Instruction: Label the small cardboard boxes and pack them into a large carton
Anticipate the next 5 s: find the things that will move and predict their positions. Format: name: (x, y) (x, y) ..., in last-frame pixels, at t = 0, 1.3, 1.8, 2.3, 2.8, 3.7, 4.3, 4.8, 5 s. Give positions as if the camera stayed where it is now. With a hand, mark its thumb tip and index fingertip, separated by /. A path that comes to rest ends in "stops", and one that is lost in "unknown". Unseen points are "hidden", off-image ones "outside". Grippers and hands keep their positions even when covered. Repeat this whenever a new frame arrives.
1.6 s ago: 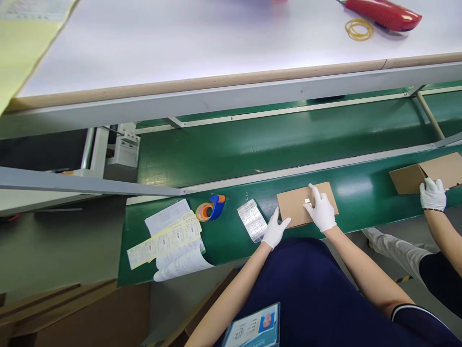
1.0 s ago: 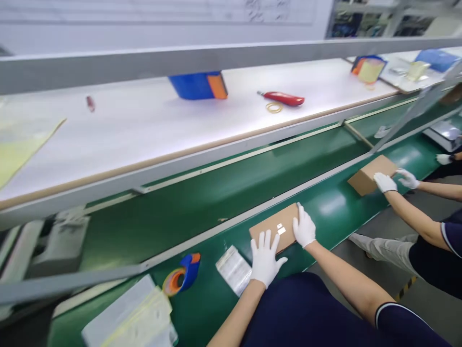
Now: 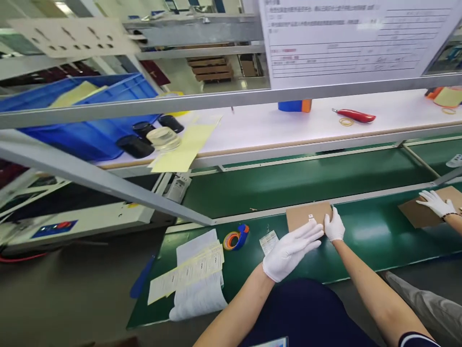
left hand: (308, 243)/(316, 222) (301, 238)/(304, 226) (299, 238)/(304, 227) (300, 237)/(304, 227) (298, 237)/(303, 226) (300, 237)/(304, 227) (302, 240)/(306, 226) (310, 235)/(308, 220) (309, 231)/(307, 216)

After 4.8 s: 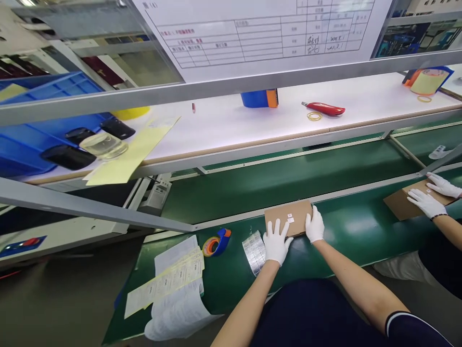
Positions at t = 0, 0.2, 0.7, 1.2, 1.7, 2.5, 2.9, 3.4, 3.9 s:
small cardboard box: (417, 200) (417, 200) (417, 200) (348, 204) (346, 207) (323, 253) (288, 253) stops
left hand: (290, 238)/(288, 222) (289, 233)/(288, 217) (290, 232)/(290, 214) (291, 232)/(291, 214) (293, 233)/(291, 214) (310, 256)/(303, 247) (278, 246)/(266, 236) (278, 247)/(270, 233) (277, 257)/(276, 243)
right hand: (310, 215)/(313, 206) (308, 211)/(312, 203) (308, 215)/(310, 202) (347, 200)/(346, 192) (344, 192)/(343, 182) (341, 233)/(354, 225) (312, 238)/(324, 226) (314, 237)/(319, 226) (304, 250)/(305, 256)

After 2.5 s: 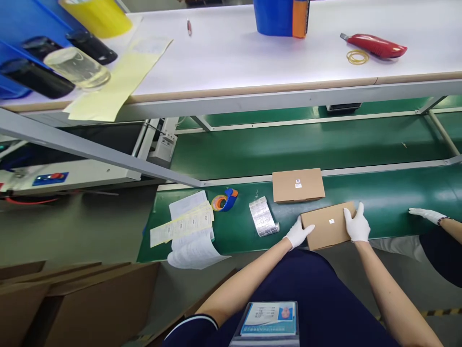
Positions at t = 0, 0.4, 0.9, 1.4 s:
small cardboard box: (329, 226) (294, 221) stops
left hand: (313, 226)/(307, 216) (283, 212)/(272, 201) (284, 213)/(276, 199) (282, 221)/(281, 209)
right hand: (348, 209)/(362, 204) (318, 210)/(332, 201) (320, 210)/(327, 199) (308, 219)/(309, 224)

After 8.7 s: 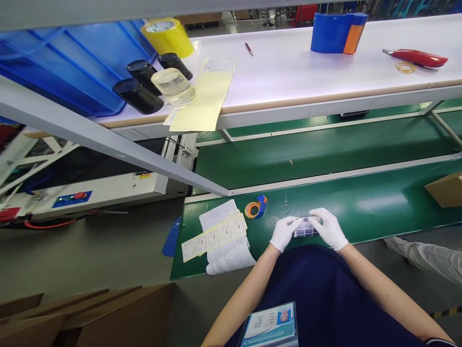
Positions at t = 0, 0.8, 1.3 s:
left hand: (302, 220)/(303, 222) (306, 226)/(305, 221) (290, 213)/(286, 205)
right hand: (311, 218)/(308, 215) (306, 219)/(298, 207) (319, 213)/(318, 204)

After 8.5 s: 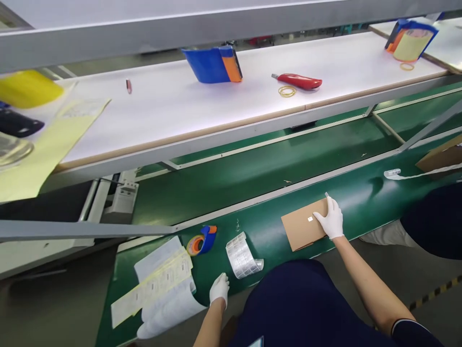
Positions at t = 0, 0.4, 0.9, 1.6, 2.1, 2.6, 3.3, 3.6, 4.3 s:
small cardboard box: (306, 225) (303, 227) (306, 226) (306, 227) (304, 226) (290, 229) (265, 223) stops
right hand: (319, 211)/(328, 194) (320, 218)/(315, 209) (312, 223)/(308, 213) (312, 222)/(307, 213) (316, 218)/(325, 202) (307, 220)/(316, 204) (283, 216)/(290, 200) stops

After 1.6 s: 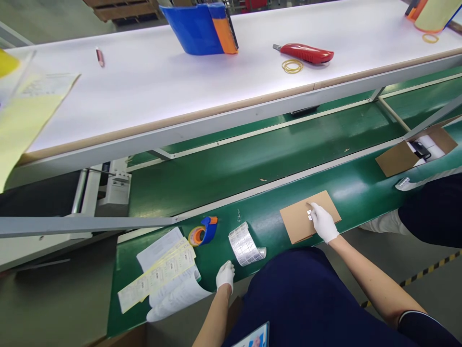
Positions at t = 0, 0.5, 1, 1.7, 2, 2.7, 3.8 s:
small cardboard box: (309, 217) (307, 217) (292, 219) (267, 214) stops
left hand: (231, 261)/(232, 262) (230, 261)/(231, 262) (216, 246)/(212, 244) (258, 216)/(255, 205) stops
right hand: (314, 212)/(310, 204) (319, 208)/(329, 193) (310, 210)/(319, 195) (285, 206)/(292, 191) stops

